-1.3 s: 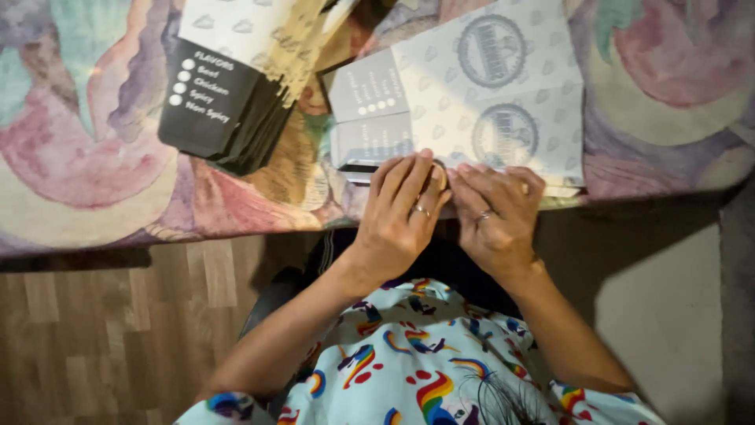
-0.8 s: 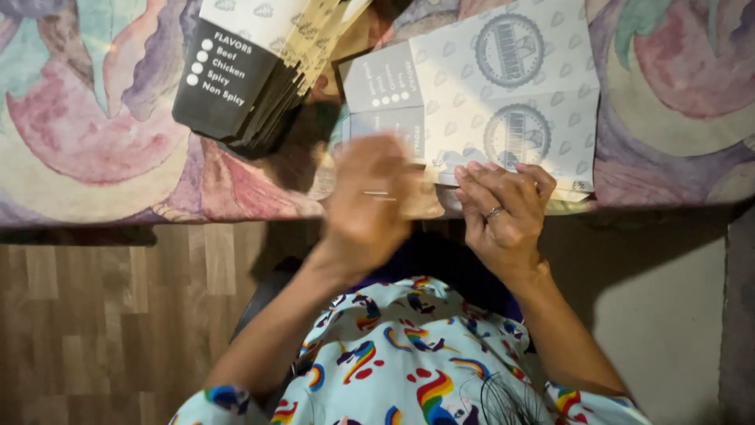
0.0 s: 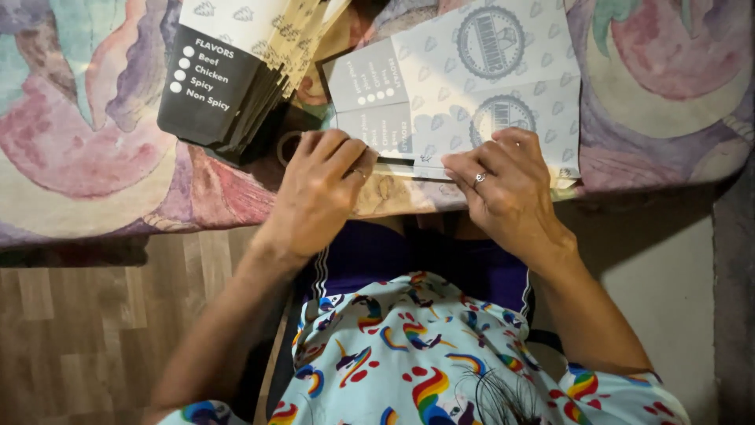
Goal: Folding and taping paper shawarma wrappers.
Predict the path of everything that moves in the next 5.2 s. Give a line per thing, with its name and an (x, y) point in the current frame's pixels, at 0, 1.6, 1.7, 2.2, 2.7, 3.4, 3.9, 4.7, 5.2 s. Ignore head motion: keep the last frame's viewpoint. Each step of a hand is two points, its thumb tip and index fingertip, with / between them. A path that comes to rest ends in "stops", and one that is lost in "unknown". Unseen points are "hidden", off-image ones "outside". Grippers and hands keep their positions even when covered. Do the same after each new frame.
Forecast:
printed paper shawarma wrapper: (454, 97) (458, 69) (454, 87) (451, 91) (448, 98) (461, 117) stops
left hand: (367, 162)/(370, 159) (426, 192)/(410, 166) (422, 186)/(408, 153) (436, 180)/(413, 137) (436, 180)/(411, 134) (392, 152)/(394, 137) (382, 126)/(384, 132) (375, 123)/(380, 135) (379, 126)/(381, 140)
right hand: (444, 166)/(447, 161) (453, 121)/(454, 133) (440, 136)/(441, 149) (459, 17)/(460, 12) (456, 21)/(471, 25) (426, 141)/(432, 143) (474, 157)/(474, 159) (521, 171)/(522, 175) (522, 174)/(521, 177)

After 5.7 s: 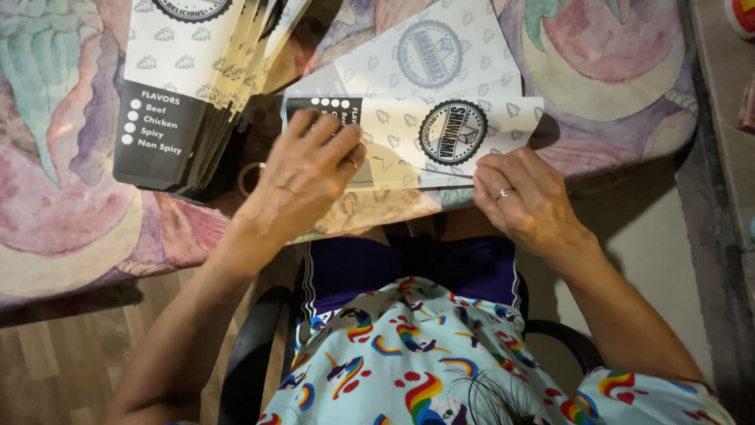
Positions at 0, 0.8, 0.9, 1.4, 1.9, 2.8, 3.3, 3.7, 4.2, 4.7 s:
printed paper shawarma wrapper: (413, 135) (412, 132) (412, 132) (413, 136) (397, 134) (405, 132) stops
small round tape roll: (252, 178) (252, 178) (252, 178) (253, 182) (357, 150) (542, 91) (586, 92) (586, 92) (586, 92) (592, 81)
left hand: (351, 153)/(351, 164) (421, 214)/(404, 155) (423, 227)/(417, 156) (405, 213)/(399, 178) (399, 226)/(411, 178) (395, 205)/(414, 157) (359, 179)/(393, 154) (310, 154)/(325, 141) (369, 189)/(355, 171) (406, 228)/(408, 156)
right hand: (471, 176)/(477, 169) (486, 179)/(486, 178) (487, 178)/(488, 179) (268, 201)/(255, 176) (360, 140)/(351, 120) (530, 107)/(536, 97) (475, 181)/(473, 179) (487, 181)/(483, 179) (489, 182)/(486, 180) (567, 98)/(578, 73)

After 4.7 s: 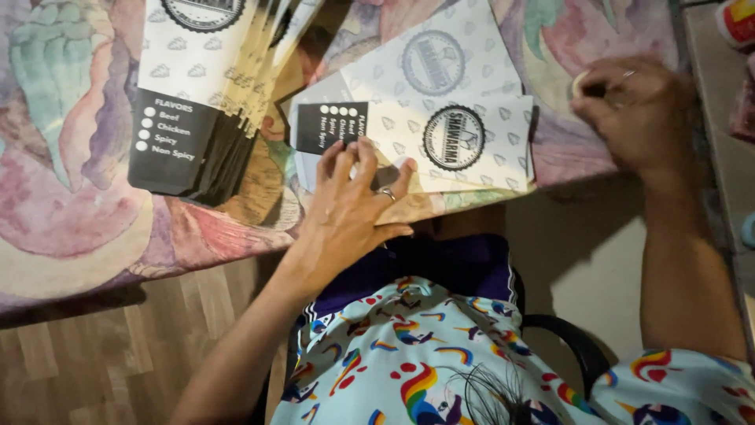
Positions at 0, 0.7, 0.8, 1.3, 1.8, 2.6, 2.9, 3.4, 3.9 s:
printed paper shawarma wrapper: (413, 137) (410, 152) (407, 139) (408, 140) (411, 140) (263, 50) (198, 58) (197, 72) (186, 80)
small round tape roll: (589, 89) hidden hidden hidden hidden (574, 100) (573, 100) (580, 101) (580, 101)
left hand: (409, 230)/(411, 161) (410, 215)/(409, 167) (411, 220)/(408, 165) (383, 202)/(408, 165) (385, 200)/(409, 161) (208, 42)/(226, 26) (230, 96)/(171, 81) (256, 135)/(169, 67) (387, 192)/(367, 182)
right hand: (565, 104)/(575, 80) (299, 128)/(281, 121) (387, 121)/(373, 114) (378, 122)/(372, 115) (473, 117)/(470, 102) (566, 103)/(569, 89) (564, 101)/(569, 87) (518, 144)/(528, 120) (460, 187)/(466, 176)

